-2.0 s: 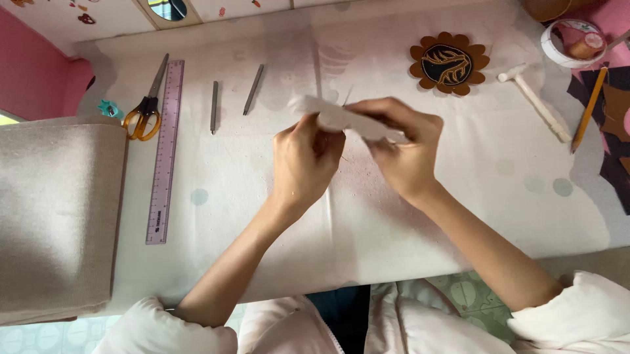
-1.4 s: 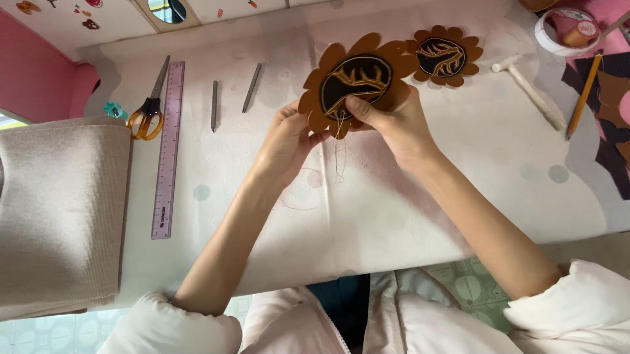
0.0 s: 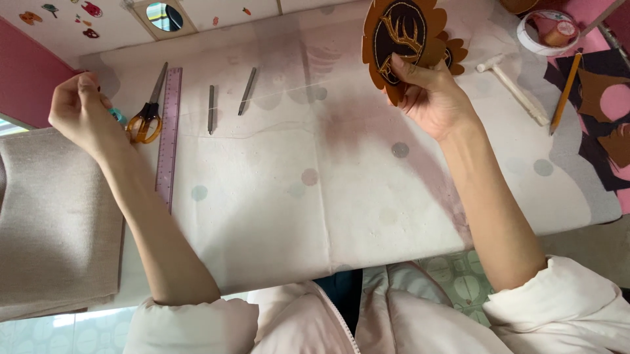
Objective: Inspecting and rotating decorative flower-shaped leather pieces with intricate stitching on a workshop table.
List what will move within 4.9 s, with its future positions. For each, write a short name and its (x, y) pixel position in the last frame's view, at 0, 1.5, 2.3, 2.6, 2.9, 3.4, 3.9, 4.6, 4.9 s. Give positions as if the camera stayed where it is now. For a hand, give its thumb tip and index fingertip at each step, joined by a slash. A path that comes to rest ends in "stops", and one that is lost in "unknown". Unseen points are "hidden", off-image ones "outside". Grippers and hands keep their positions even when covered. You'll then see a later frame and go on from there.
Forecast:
brown leather flower with black stitched center: (402, 39) (359, 67) (363, 73) (356, 63) (358, 65) (363, 64) (353, 74) (340, 90) (427, 31)
sewing needle with thread: (96, 87) (350, 99) (349, 100) (341, 99) hidden hidden hidden hidden hidden
left hand: (83, 80)/(96, 77) (332, 111)/(347, 99) (332, 111)/(348, 99) (328, 111)/(345, 100) (323, 112)/(338, 109) (321, 114)/(336, 114) (303, 113)/(309, 66) (328, 114)/(333, 112) (257, 89)/(260, 69)
right hand: (393, 59)/(390, 53) (365, 102)/(359, 104) (365, 105)/(361, 105) (356, 92)/(346, 98) (352, 94)/(350, 78) (347, 96)/(349, 83) (342, 109)/(344, 87) (326, 128)/(333, 97) (410, 49)/(439, 19)

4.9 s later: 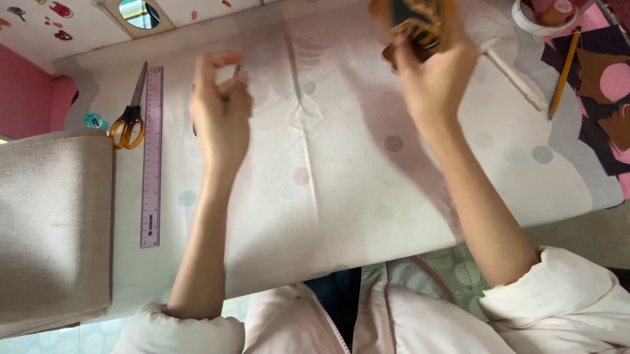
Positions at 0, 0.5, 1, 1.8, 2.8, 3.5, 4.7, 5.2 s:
brown leather flower with black stitched center: (415, 15) (392, 26) (336, 76) (355, 54) (345, 63) (336, 73) (313, 98) (329, 74)
sewing needle with thread: hidden hidden hidden hidden hidden (314, 104) (318, 90) hidden
left hand: (238, 86)/(239, 65) (263, 87)/(270, 81) (318, 110)/(314, 124) (327, 126)/(360, 123) (256, 101)/(263, 80) (309, 111)/(309, 119) (307, 112)/(306, 117) (300, 103)/(306, 110)
right hand: (398, 35)/(428, 1) (379, 56)/(380, 56) (326, 105)/(326, 97) (336, 77)/(341, 56) (338, 88)/(340, 80) (324, 97)/(333, 77) (317, 106)/(313, 105) (320, 95)/(319, 93)

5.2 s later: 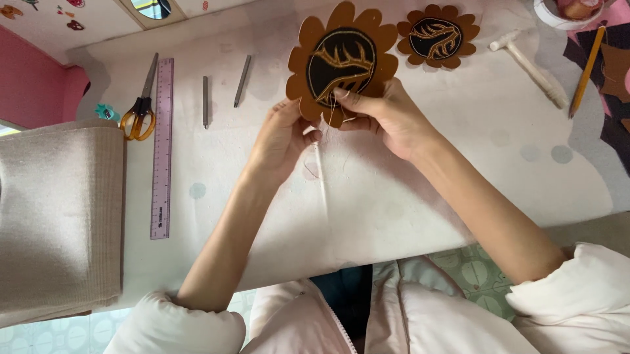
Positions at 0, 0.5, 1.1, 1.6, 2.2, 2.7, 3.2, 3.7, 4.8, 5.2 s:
brown leather flower with black stitched center: (342, 67) (344, 69) (406, 16) (403, 15) (350, 56) (355, 57) (343, 58) (347, 56) (355, 60) (350, 58)
sewing needle with thread: hidden hidden (107, 50) (96, 47) (346, 90) (346, 89) hidden hidden (339, 86) (338, 83)
left hand: (310, 97)/(316, 104) (303, 94)/(314, 100) (124, 68)/(125, 92) (111, 69)/(112, 53) (335, 102)/(342, 90) (333, 104)/(344, 91) (326, 103)/(341, 95) (320, 104)/(332, 109) (325, 102)/(340, 88) (326, 103)/(341, 91)
right hand: (331, 89)/(331, 87) (335, 89)/(332, 89) (395, 52)/(391, 49) (402, 34)/(394, 34) (365, 88)/(359, 88) (367, 89)/(360, 91) (355, 82)/(352, 94) (350, 87)/(342, 76) (365, 93)/(355, 90) (362, 93)/(351, 93)

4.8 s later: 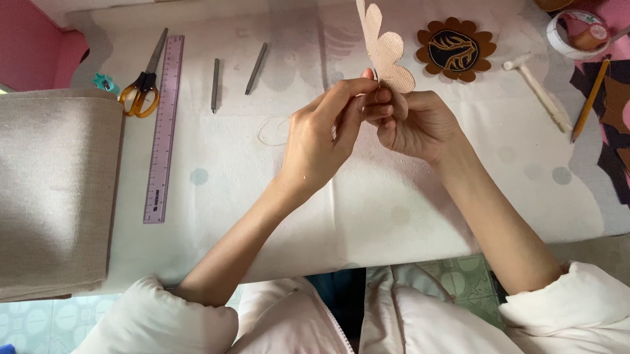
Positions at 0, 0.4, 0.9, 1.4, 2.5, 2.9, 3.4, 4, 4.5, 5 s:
brown leather flower with black stitched center: (385, 59) (382, 56) (380, 59) (382, 60) (369, 68) (371, 65) (547, 23) (378, 57) (371, 73) (401, 47)
sewing needle with thread: (376, 82) (375, 79) hidden hidden (366, 97) (363, 91) hidden hidden hidden hidden
left hand: (359, 97)/(378, 84) (360, 98)/(378, 87) (346, 99)/(360, 104) (347, 100)/(359, 109) (356, 91)/(359, 94) (352, 89)/(357, 93) (275, 92)/(269, 71) (356, 99)/(358, 81) (338, 106)/(327, 119) (362, 116)/(384, 122)
right hand: (390, 93)/(381, 90) (389, 94)/(378, 92) (381, 92)/(379, 87) (378, 92)/(374, 83) (354, 101)/(379, 108) (361, 97)/(366, 108) (530, 17)/(544, 6) (391, 84)/(377, 83) (359, 98)/(356, 91) (380, 68)/(390, 64)

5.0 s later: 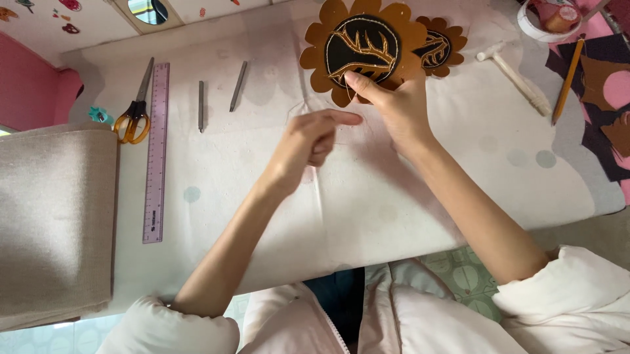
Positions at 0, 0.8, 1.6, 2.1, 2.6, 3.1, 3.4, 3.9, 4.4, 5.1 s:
brown leather flower with black stitched center: (362, 51) (344, 71) (350, 63) (367, 49) (351, 58) (341, 66) (340, 68) (326, 85) (333, 83) (348, 92)
sewing needle with thread: hidden hidden (339, 120) (314, 108) (308, 94) (321, 93) (322, 91) (313, 97) (299, 92) (282, 85)
left hand: (335, 120)/(358, 123) (316, 95)/(318, 106) (336, 113)/(342, 129) (321, 109)/(322, 107) (302, 91)/(303, 93) (309, 102)/(309, 102) (311, 99)/(309, 102) (312, 104)/(307, 103) (311, 101)/(314, 104) (276, 86)/(276, 75)
right hand: (345, 73)/(354, 69) (336, 88)/(330, 89) (349, 72)/(358, 83) (356, 66)/(362, 57) (345, 74)/(351, 61) (333, 86)/(338, 78) (332, 86)/(337, 78) (321, 95)/(328, 101) (328, 98)/(332, 81) (339, 105)/(332, 103)

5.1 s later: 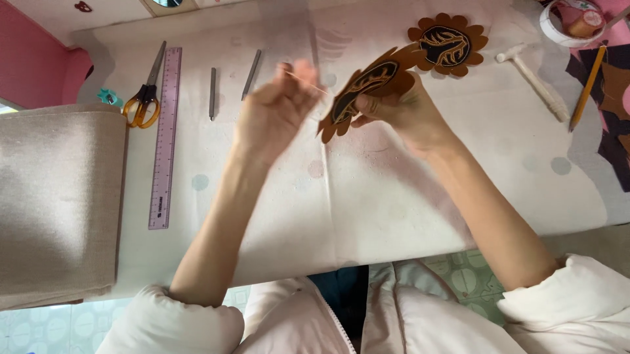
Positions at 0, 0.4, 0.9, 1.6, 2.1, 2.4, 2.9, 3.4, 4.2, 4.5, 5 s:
brown leather flower with black stitched center: (366, 88) (467, 49) (389, 49) (389, 59) (378, 59) (368, 61) (368, 63) (369, 65) (367, 68) (361, 74) (344, 87)
sewing needle with thread: (297, 78) (146, 53) (221, 66) (373, 93) (362, 92) hidden hidden hidden hidden hidden hidden
left hand: (290, 78)/(292, 68) (158, 61)/(162, 77) (231, 69)/(238, 47) (358, 106)/(369, 93) (347, 105)/(361, 96) (330, 105)/(336, 117) (323, 113)/(334, 122) (327, 107)/(342, 119) (318, 115)/(326, 125) (323, 112)/(326, 121) (312, 119)/(318, 112)
right hand: (356, 101)/(348, 99) (456, 77)/(437, 50) (386, 72)/(378, 65) (381, 94)/(367, 91) (377, 87)/(355, 83) (362, 82)/(361, 78) (366, 94)/(370, 88) (363, 98)/(366, 86) (361, 100)/(362, 82) (359, 108)/(362, 80) (340, 118)/(344, 85)

